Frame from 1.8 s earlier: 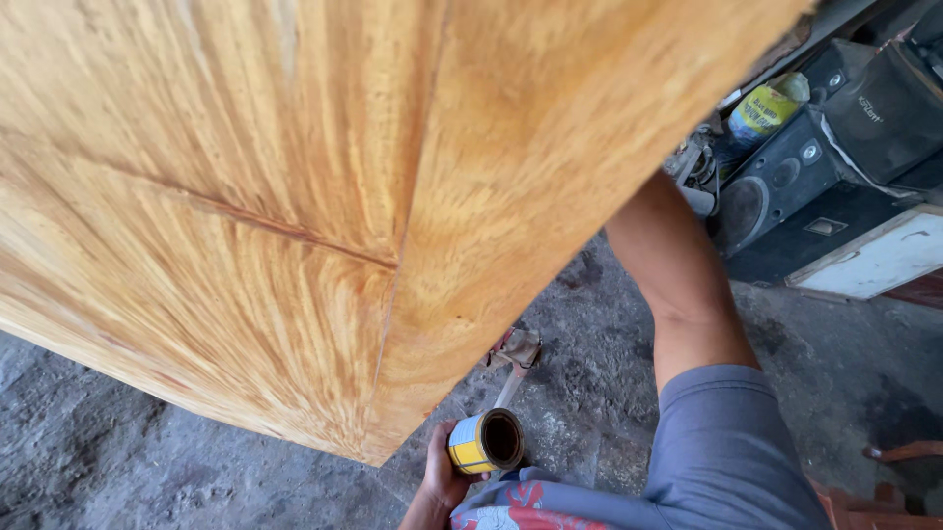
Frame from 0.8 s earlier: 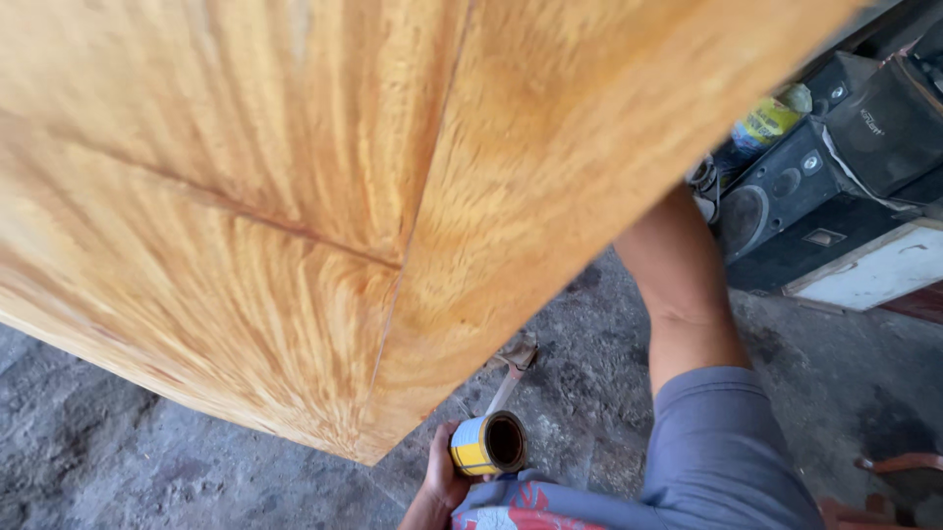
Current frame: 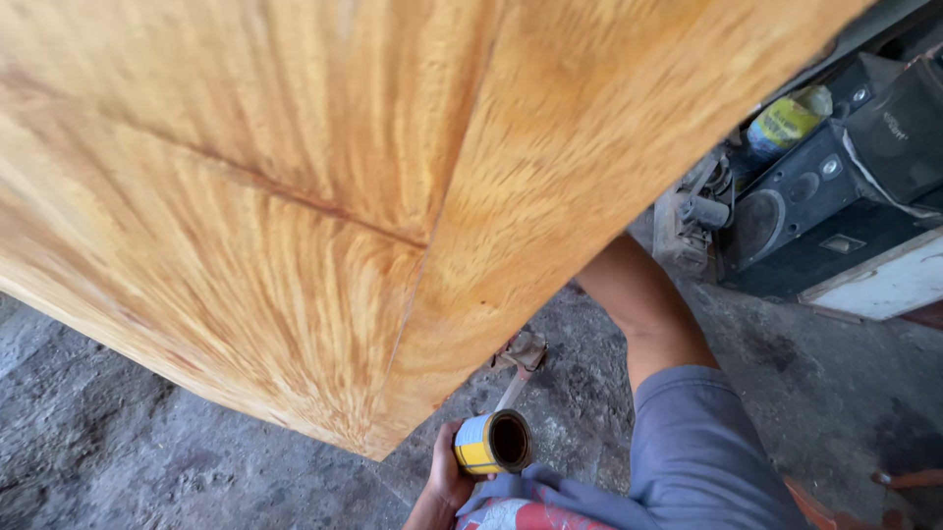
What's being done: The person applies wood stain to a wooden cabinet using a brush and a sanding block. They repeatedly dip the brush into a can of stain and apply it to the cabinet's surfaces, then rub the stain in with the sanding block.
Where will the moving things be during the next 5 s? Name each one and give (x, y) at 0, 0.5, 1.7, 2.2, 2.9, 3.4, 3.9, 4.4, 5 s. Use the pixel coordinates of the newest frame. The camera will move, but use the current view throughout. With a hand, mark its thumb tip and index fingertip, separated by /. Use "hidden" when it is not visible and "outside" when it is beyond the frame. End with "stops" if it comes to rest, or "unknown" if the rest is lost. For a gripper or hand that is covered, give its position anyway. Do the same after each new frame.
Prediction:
open yellow can of wood stain: (494, 442) (506, 443) (629, 485) (591, 522) (598, 526) (623, 518) (611, 508) (573, 477) (510, 518)
flat rectangular metal scraper with dark grip: hidden hidden (623, 423) (580, 458) (585, 463) (612, 458) (606, 448) (562, 426) (488, 462)
narrow knife with dark handle: hidden hidden hidden (540, 476) (561, 473) (576, 471) (549, 458) (523, 445) (467, 495)
left hand: (456, 417)/(486, 418) (470, 419)/(499, 422) (585, 459)/(619, 452) (546, 506)/(574, 484) (553, 510)/(578, 486) (577, 498)/(606, 483) (568, 483)/(599, 466) (530, 474)/(560, 462) (462, 524)/(488, 491)
right hand: (546, 71)/(546, 49) (507, 162)/(502, 145) (656, 436)/(636, 426) outside outside (743, 497)/(733, 523) (793, 436)/(768, 417) (711, 441)/(710, 424) (587, 416)/(582, 411)

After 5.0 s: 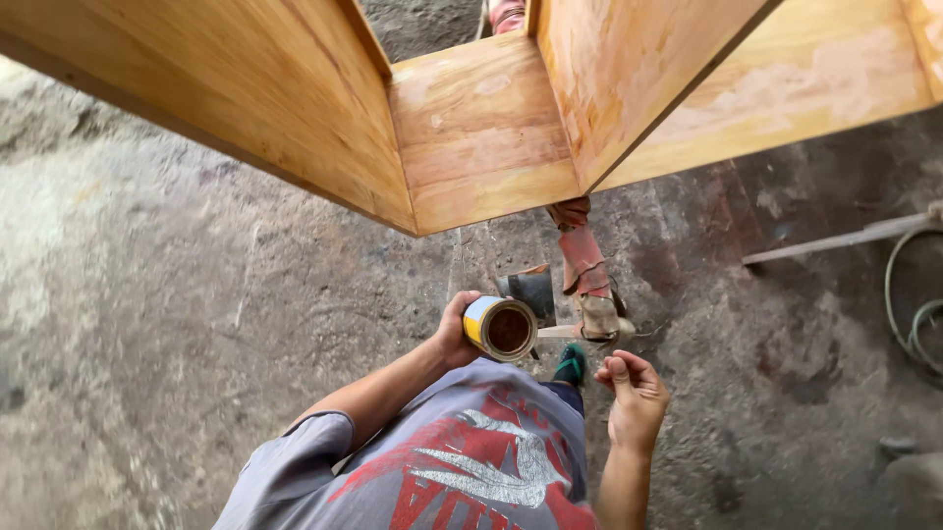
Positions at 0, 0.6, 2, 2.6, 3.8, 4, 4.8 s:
open yellow can of wood stain: (500, 327) (528, 308) (539, 270) (513, 289) (469, 283) (477, 288) (473, 312)
flat rectangular metal scraper with dark grip: (530, 290) (541, 261) (522, 224) (480, 255) (437, 240) (448, 246) (442, 273)
narrow knife with dark handle: (498, 286) (521, 247) (685, 97) (615, 132) (537, 103) outside outside
left hand: (477, 291)/(510, 301) (493, 280)/(530, 275) (502, 267)/(521, 246) (477, 304)/(488, 280) (432, 298)/(447, 269) (442, 303)/(457, 275) (445, 330)/(457, 301)
right hand: (617, 360)/(619, 354) (562, 317)/(555, 303) (639, 155)/(632, 139) (600, 179)/(590, 166) (533, 133)/(524, 116) (487, 23)/outside outside

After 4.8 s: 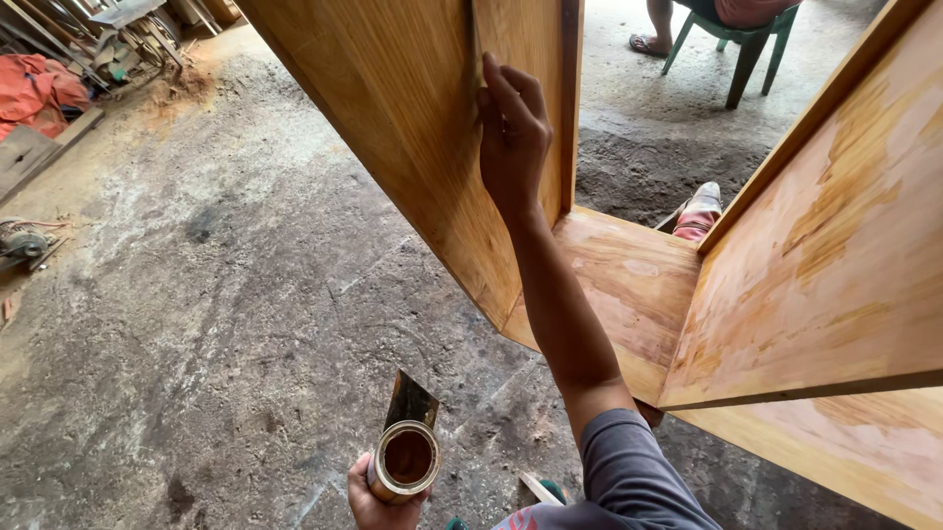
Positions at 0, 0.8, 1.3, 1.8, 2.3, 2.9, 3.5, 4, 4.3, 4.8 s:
open yellow can of wood stain: (404, 461) (426, 485) (477, 474) (417, 469) (411, 465) (410, 452) (392, 461) (411, 450) (417, 434) (424, 440)
flat rectangular metal scraper with dark grip: (411, 402) (437, 411) (521, 350) (551, 60) (541, 49) (519, 77) (535, 44) (592, 25) (555, 28) (545, 125)
narrow knife with dark handle: (477, 44) (541, 355) (599, 380) stops
left hand: (366, 456)/(401, 438) (384, 456)/(429, 435) (433, 434)/(477, 417) (378, 454)/(417, 429) (371, 453)/(408, 428) (375, 438)/(411, 417) (360, 450)/(394, 431) (374, 436)/(407, 423) (381, 422)/(418, 406) (388, 427)/(421, 418)
right hand: (483, 92)/(484, 63) (565, 354)/(578, 334) (536, 355)/(536, 342) (544, 26)/(529, 28) (541, 48)/(528, 26) (535, 110)/(529, 69) (568, 24)/(564, 20) (581, 23)/outside (561, 46)/(546, 3) (558, 146)/(550, 107)

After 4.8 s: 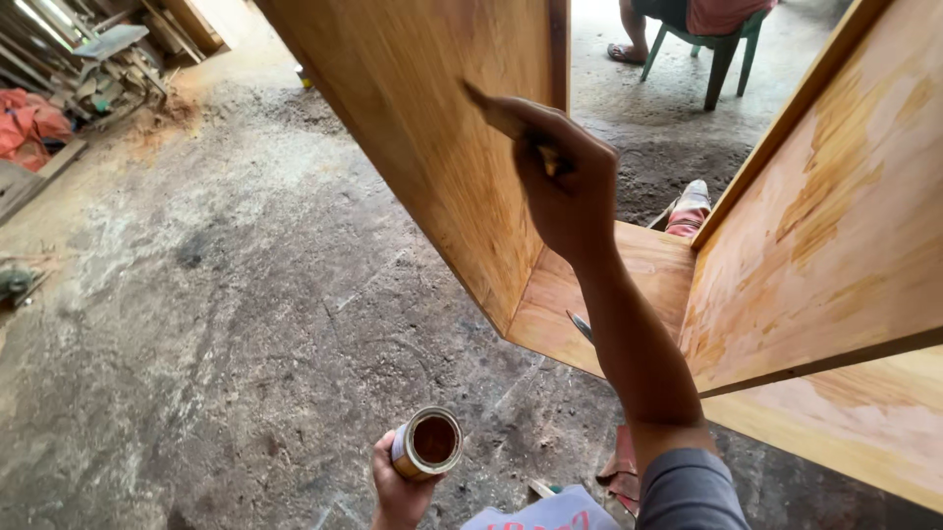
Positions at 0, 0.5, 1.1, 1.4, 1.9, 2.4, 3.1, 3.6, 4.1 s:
open yellow can of wood stain: (427, 443) (416, 448) (404, 451) (415, 427) (413, 438) (413, 436) (425, 445) (434, 439) (421, 453)
flat rectangular metal scraper with dark grip: (501, 118) (397, 46) (380, 37) (382, 29) outside (415, 12) (423, 59) (419, 77) (421, 109)
left hand: (390, 433)/(423, 422) (379, 445)/(410, 432) (368, 452)/(397, 436) (380, 430)/(410, 417) (376, 437)/(403, 422) (375, 440)/(406, 425) (388, 442)/(418, 428) (396, 437)/(426, 423) (384, 449)/(414, 434)
right hand: (516, 137)/(503, 100) (420, 63)/(399, 32) (401, 38)/(374, 11) (394, 34)/(365, 5) outside (494, 5)/outside (443, 64)/(431, 29) (457, 78)/(425, 59) (425, 125)/(405, 106)

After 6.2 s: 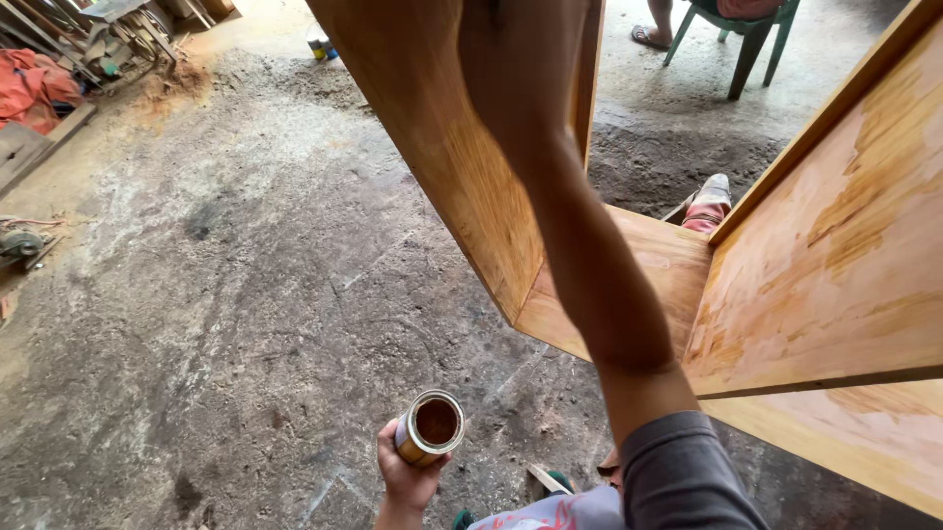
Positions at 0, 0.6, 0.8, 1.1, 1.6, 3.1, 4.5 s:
open yellow can of wood stain: (429, 427) (434, 445) (427, 448) (424, 431) (412, 461) (354, 468) (339, 476)
flat rectangular metal scraper with dark grip: hidden hidden (521, 40) (449, 134) (496, 61) (473, 284) (495, 303)
left hand: (392, 422)/(422, 410) (395, 441)/(424, 425) (389, 442)/(419, 428) (387, 427)/(418, 412) (375, 454)/(406, 438) (324, 462)/(350, 450) (305, 466)/(337, 449)
right hand: outside (515, 37)/(488, 15) (494, 31)/(473, 13) (453, 135)/(437, 121) (485, 124)/(474, 105) (465, 297)/(484, 269) (488, 310)/(510, 290)

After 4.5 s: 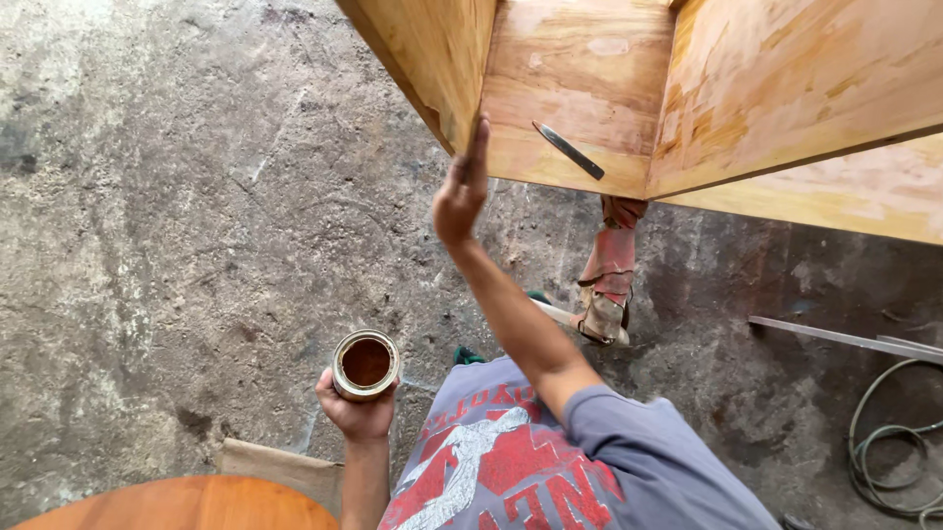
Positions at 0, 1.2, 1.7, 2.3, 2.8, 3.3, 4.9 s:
open yellow can of wood stain: (364, 367) (375, 339) (379, 342) (376, 334) (392, 319) (404, 323) (405, 316)
flat rectangular metal scraper with dark grip: (471, 144) (460, 129) (451, 97) (425, 78) (457, 107) (460, 71) hidden
left hand: (326, 369)/(352, 344) (339, 343)/(366, 323) (338, 346)/(368, 319) (335, 340)/(361, 314) (350, 324)/(377, 297) (364, 327)/(390, 297) (366, 319)/(391, 290)
right hand: (464, 155)/(485, 123) (464, 136)/(455, 121) (458, 115)/(455, 86) (441, 92)/(432, 64) (449, 118)/(443, 100) (460, 81)/(452, 66) unknown

